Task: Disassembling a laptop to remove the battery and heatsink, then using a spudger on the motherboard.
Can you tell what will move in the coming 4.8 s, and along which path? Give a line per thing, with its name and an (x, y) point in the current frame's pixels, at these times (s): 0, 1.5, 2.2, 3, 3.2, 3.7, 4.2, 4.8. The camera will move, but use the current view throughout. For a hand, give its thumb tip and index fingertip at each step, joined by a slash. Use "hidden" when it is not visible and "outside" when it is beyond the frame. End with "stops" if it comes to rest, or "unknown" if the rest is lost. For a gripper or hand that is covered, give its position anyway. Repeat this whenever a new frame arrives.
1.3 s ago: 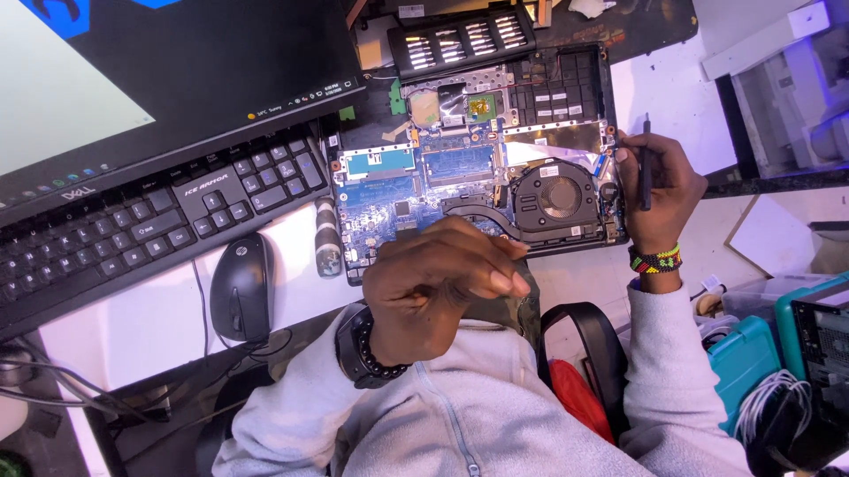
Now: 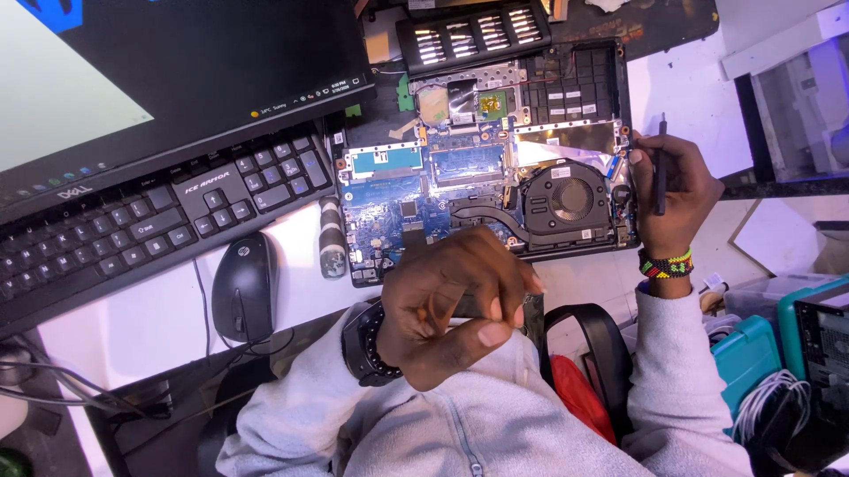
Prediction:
black precision screwdriver: (659, 168) (660, 167) (666, 165) (590, 203) (636, 180) (675, 176) (681, 212) (678, 200)
left hand: (501, 320)/(495, 318) (457, 309)/(484, 329) (469, 239)/(477, 238) (516, 281)/(521, 259) (492, 273)/(496, 260) (492, 269)/(498, 257) (572, 193)/(567, 149) (595, 150)/(603, 131)
right hand: (638, 149)/(646, 141) (639, 149)/(647, 141) (641, 148)/(649, 144) (549, 201)/(574, 196) (599, 194)/(623, 176) (627, 185)/(649, 163) (638, 193)/(647, 180) (638, 191)/(638, 182)

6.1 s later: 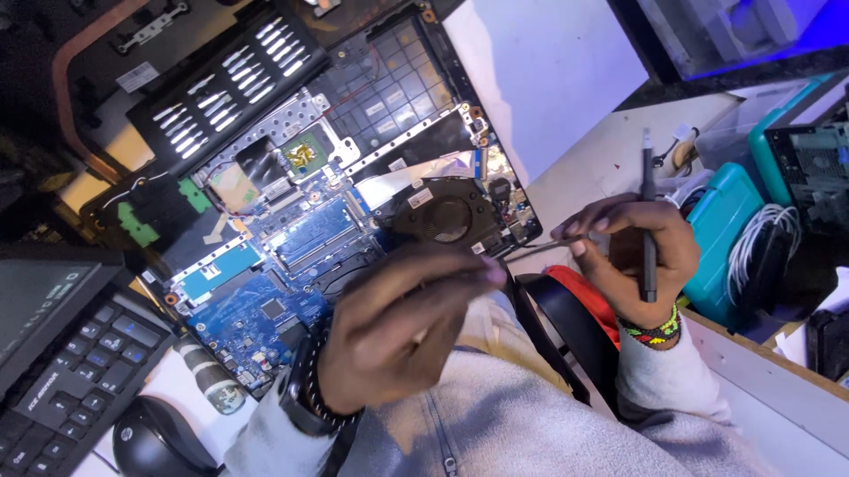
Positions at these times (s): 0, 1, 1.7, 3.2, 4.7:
black precision screwdriver: (649, 219) (660, 259) (580, 220) (574, 240) (492, 215)
thin black cable: (537, 246) (581, 172) stops
left hand: (460, 287)/(494, 280) (414, 356)/(421, 326) (378, 360)/(389, 331) (289, 395)/(311, 395) (294, 312)/(317, 281)
right hand: (575, 243)/(605, 233) (638, 230)/(622, 234) (532, 215)/(533, 221) (508, 213)/(521, 222) (451, 239)/(454, 232)

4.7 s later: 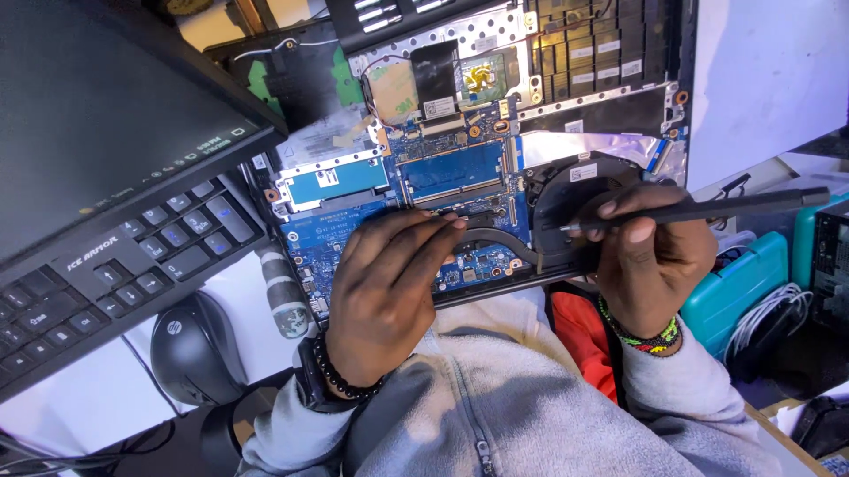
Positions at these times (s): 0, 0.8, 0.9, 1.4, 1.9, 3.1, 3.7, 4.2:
black precision screwdriver: (696, 212) (681, 223) (679, 225) (662, 261) (567, 275) (569, 302) (566, 312) (564, 301)
left hand: (418, 248)/(460, 222) (466, 255)/(461, 222) (470, 257)/(461, 221) (473, 307)/(468, 281) (472, 293)/(449, 276) (462, 294)/(440, 272) (455, 297)/(442, 272) (455, 297)/(440, 266)
right hand: (642, 225)/(614, 215) (639, 232)/(631, 224) (642, 236)/(627, 225) (628, 273)/(611, 246) (513, 276)/(524, 268) (520, 294)/(535, 281) (514, 268)/(538, 288) (506, 294)/(536, 279)

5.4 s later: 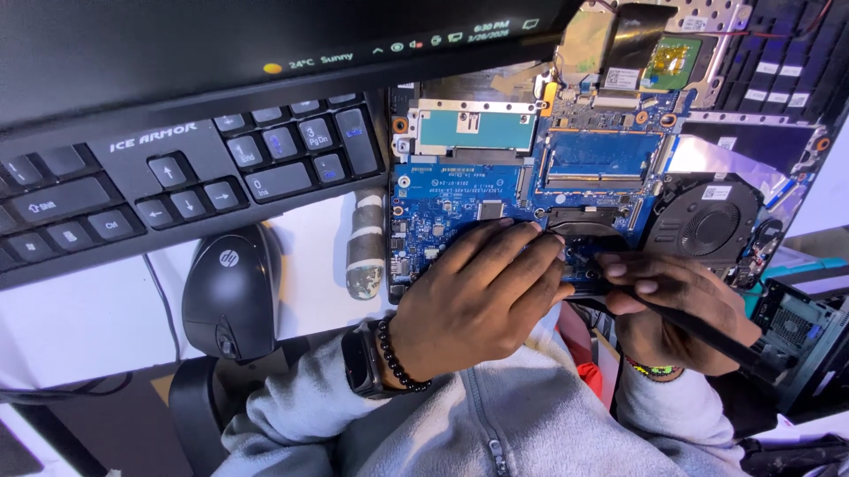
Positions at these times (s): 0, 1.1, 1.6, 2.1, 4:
black precision screwdriver: (683, 322) (666, 325) (651, 331) (650, 336) (687, 323)
left hand: (574, 294)/(558, 270) (573, 293)/(559, 268) (665, 387)/(687, 375) (659, 360)/(688, 357) (616, 299)/(736, 353)
right hand: (615, 307)/(642, 295) (622, 281)/(620, 276) (579, 288)/(599, 257) (648, 315)/(628, 290) (660, 328)/(607, 273)

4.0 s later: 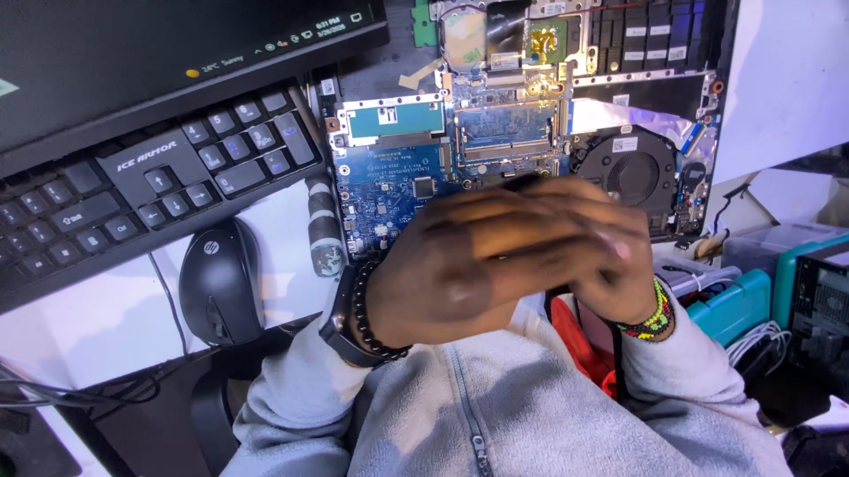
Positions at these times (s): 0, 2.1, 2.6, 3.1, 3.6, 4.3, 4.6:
black precision screwdriver: (584, 245) (616, 192) (599, 194) (651, 194) (666, 213) (590, 247) (642, 227)
right hand: (561, 254)/(526, 223) (562, 211)/(568, 196) (551, 214)/(557, 196) (597, 217)/(614, 197) (626, 236)/(624, 218) (532, 260)/(537, 248) (577, 244)/(573, 239)

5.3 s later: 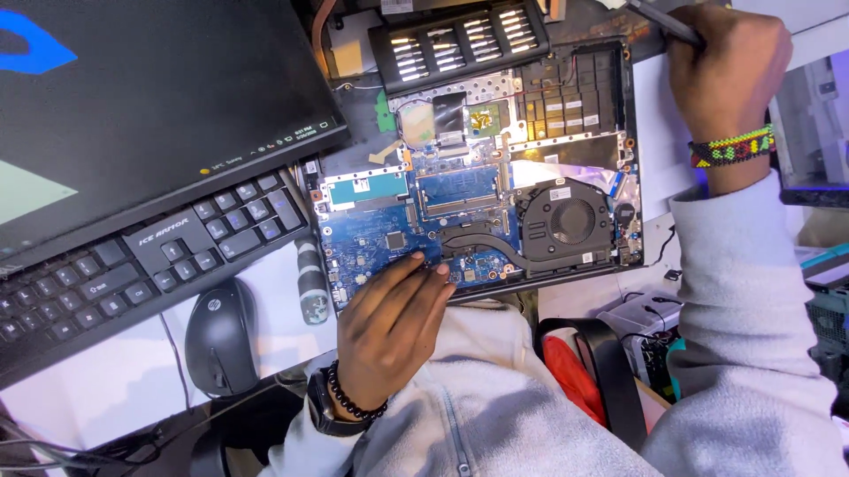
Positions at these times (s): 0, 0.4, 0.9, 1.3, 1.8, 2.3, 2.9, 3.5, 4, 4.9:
black precision screwdriver: (666, 21) (759, 94) (579, 221) (570, 225) (551, 240) (542, 230) (551, 235) (540, 250) (533, 240) (546, 237)
left hand: (453, 286)/(446, 270) (462, 279)/(455, 271) (481, 269)/(482, 252) (481, 264)/(480, 251) (484, 266)/(480, 251) (500, 267)/(495, 226) (511, 234)/(573, 236) (570, 255)/(556, 242) (577, 256)/(552, 237) (521, 234)/(547, 245)
right hand: (685, 48)/(672, 14) (727, 110)/(707, 97) (538, 227)/(542, 218) (521, 225)/(534, 221) (513, 233)/(521, 236) (517, 230)/(521, 224) (542, 237)/(541, 234) (542, 243)/(545, 242) (541, 237)/(543, 232) (552, 251)/(545, 233)

